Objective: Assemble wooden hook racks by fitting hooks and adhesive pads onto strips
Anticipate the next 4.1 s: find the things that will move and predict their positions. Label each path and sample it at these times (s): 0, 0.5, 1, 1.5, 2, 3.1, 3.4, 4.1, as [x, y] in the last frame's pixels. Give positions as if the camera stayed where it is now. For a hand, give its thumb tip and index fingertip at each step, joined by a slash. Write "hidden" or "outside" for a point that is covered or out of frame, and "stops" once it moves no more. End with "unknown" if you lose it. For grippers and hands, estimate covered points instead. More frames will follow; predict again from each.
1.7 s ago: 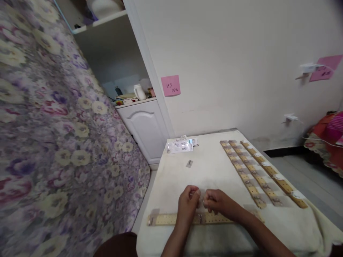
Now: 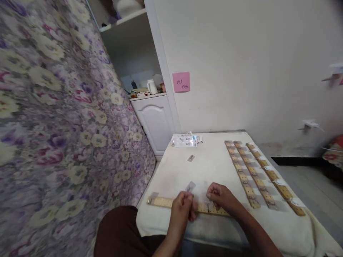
clear adhesive hook: [207, 201] [208, 208] stops
left hand: [195, 197]/[196, 202] [206, 215]/[210, 218] [208, 210]/[211, 216] [208, 211]/[212, 217] [208, 211]/[212, 216] [211, 212]/[213, 216] stops
right hand: [207, 195]/[210, 196] [210, 200]/[210, 199] [213, 199]/[214, 199] [218, 192]/[214, 189] [222, 185]/[221, 183] [213, 203]/[209, 197] stops

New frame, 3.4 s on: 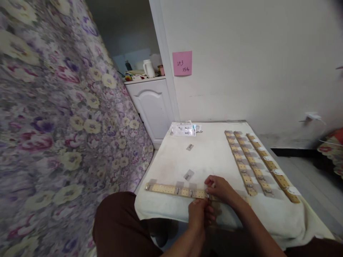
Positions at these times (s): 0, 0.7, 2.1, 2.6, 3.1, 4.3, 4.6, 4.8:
clear adhesive hook: [189, 175] [189, 175] [186, 175] [203, 167] [226, 192] [229, 197] [229, 186] [229, 186]
left hand: [208, 199]/[210, 203] [209, 200]/[210, 204] [207, 204]/[209, 208] [211, 207]/[210, 211] [234, 207]/[231, 204] [232, 205]/[226, 204] [232, 214]/[228, 211] [229, 215]/[227, 211]
right hand: [209, 191]/[206, 185] [209, 192]/[207, 186] [187, 177]/[184, 177] [205, 166]/[205, 168] [229, 191]/[229, 196] [232, 195]/[229, 199] [243, 181]/[238, 181] [240, 182]/[239, 184]

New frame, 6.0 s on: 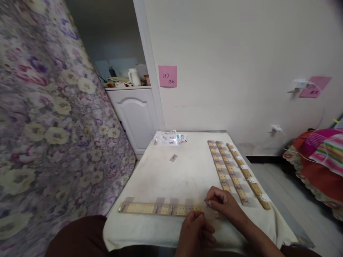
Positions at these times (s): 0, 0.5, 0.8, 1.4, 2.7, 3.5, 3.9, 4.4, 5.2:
clear adhesive hook: [208, 203] [205, 210] [203, 206] [202, 210] [207, 209] stops
left hand: [205, 212]/[203, 216] [207, 219]/[203, 217] [207, 219]/[201, 218] [201, 212]/[197, 212] [208, 216]/[208, 222] stops
right hand: [207, 203]/[209, 204] [204, 209]/[204, 208] [206, 200]/[205, 196] [204, 208]/[203, 208] [211, 203]/[204, 203] [214, 193]/[211, 193] [212, 200]/[207, 198] [213, 204]/[206, 200] [214, 195]/[211, 194]

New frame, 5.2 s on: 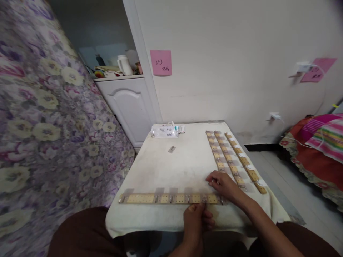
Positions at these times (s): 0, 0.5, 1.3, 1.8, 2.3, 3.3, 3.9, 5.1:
left hand: [204, 201]/[205, 209] [204, 201]/[205, 209] [203, 201]/[205, 210] [203, 202]/[205, 210] [203, 203]/[205, 209] [181, 218]/[180, 224] [151, 205]/[156, 211] unknown
right hand: [211, 183]/[208, 182] [210, 192]/[204, 188] [208, 194]/[203, 189] [207, 194]/[202, 188] [206, 196]/[204, 189] [188, 190]/[184, 191] [163, 193]/[158, 190] [170, 152]/[171, 152]

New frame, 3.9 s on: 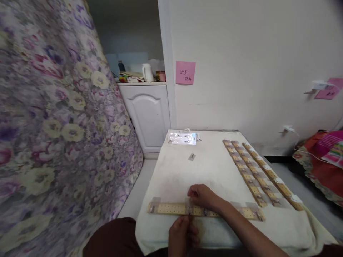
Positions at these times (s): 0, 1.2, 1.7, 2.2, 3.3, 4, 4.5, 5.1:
clear adhesive hook: [192, 157] [191, 158] [194, 158] [184, 179] [183, 225] [171, 212] stops
right hand: [195, 200]/[189, 197] [193, 157]/[193, 157] [192, 157]/[193, 157] [181, 179]/[182, 178] [184, 216]/[185, 216] [176, 204]/[173, 202] [177, 200]/[173, 201] [175, 205]/[172, 202]

